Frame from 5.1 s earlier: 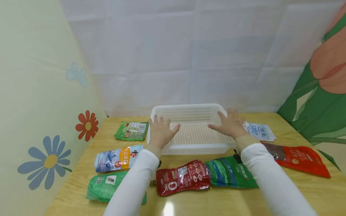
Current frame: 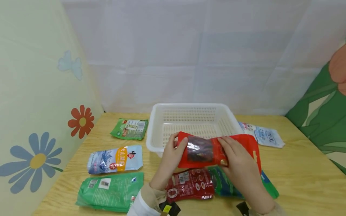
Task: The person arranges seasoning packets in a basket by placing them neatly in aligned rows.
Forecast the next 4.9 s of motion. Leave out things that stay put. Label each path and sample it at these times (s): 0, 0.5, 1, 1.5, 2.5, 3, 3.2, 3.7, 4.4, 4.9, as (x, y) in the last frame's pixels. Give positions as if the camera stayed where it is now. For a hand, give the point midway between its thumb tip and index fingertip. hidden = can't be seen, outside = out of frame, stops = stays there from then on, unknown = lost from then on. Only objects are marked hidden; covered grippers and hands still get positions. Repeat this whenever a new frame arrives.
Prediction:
red dried chili pouch: (219, 151) (210, 141) (205, 130) (217, 133) (227, 137) (230, 136) (234, 134) (245, 129) (248, 129) (254, 127)
left hand: (192, 136) (185, 134) (179, 132) (187, 137) (193, 137) (195, 137) (197, 136) (197, 141) (185, 153) (183, 152)
right hand: (226, 151) (212, 153) (218, 151) (233, 140) (245, 134) (248, 133) (251, 132) (262, 130) (263, 129) (264, 127)

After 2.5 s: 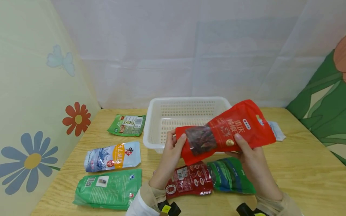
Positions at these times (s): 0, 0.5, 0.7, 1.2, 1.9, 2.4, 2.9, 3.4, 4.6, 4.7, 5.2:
red dried chili pouch: (225, 133) (229, 132) (232, 130) (244, 125) (247, 124) (253, 122) (237, 108) (224, 109) (221, 110) stops
left hand: (191, 133) (193, 133) (194, 132) (195, 137) (183, 150) (181, 148) stops
right hand: (245, 129) (247, 128) (250, 128) (262, 125) (263, 124) (264, 122) (246, 108) (232, 109) (228, 110) stops

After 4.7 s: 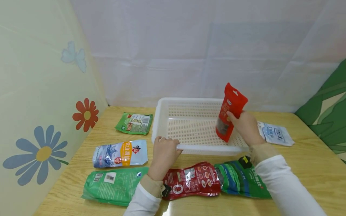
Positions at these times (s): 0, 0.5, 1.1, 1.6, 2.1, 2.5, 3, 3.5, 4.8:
green salt pouch with blue stripe: (242, 179) (242, 179) (242, 179) (242, 179) (242, 179) (242, 179) (245, 177) (250, 177) (259, 180)
right hand: (237, 112) (237, 112) (248, 120) (258, 148) (260, 169) (252, 181) (246, 182) (242, 178) (245, 191)

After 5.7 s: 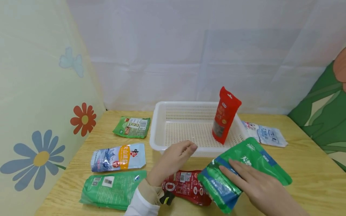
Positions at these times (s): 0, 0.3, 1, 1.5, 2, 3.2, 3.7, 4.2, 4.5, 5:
green salt pouch with blue stripe: (243, 173) (239, 165) (236, 150) (214, 129) (226, 137) (232, 143) (233, 141) (234, 122) (226, 112) (212, 114)
left hand: (205, 148) (218, 165) (220, 155) (208, 142) (215, 147) (215, 152) (209, 144) (190, 142) (188, 150) (187, 150)
right hand: (231, 187) (231, 170) (236, 157) (238, 143) (236, 137) (243, 137) (242, 134) (243, 120) (235, 112) (224, 114)

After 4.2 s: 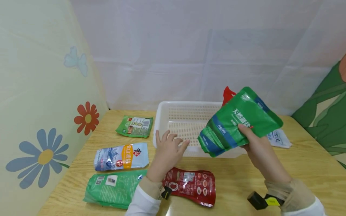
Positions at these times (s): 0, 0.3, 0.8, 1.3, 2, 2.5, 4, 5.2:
green salt pouch with blue stripe: (239, 122) (230, 112) (216, 114) (212, 119) stops
left hand: (194, 142) (191, 150) (190, 150) (190, 150) (191, 150) (190, 151) (189, 151) (187, 150)
right hand: (248, 120) (239, 112) (228, 114) (224, 116) (225, 118) (223, 121) (225, 130) (244, 128)

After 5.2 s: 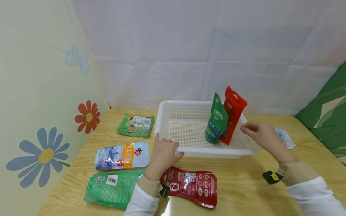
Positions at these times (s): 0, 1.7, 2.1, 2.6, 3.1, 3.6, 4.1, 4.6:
white and pale blue pouch: (284, 139) (284, 139) (276, 135) (277, 137) (282, 138) (287, 139) (302, 140) (305, 139)
right hand: (246, 128) (263, 128) (263, 132) (260, 135) unknown

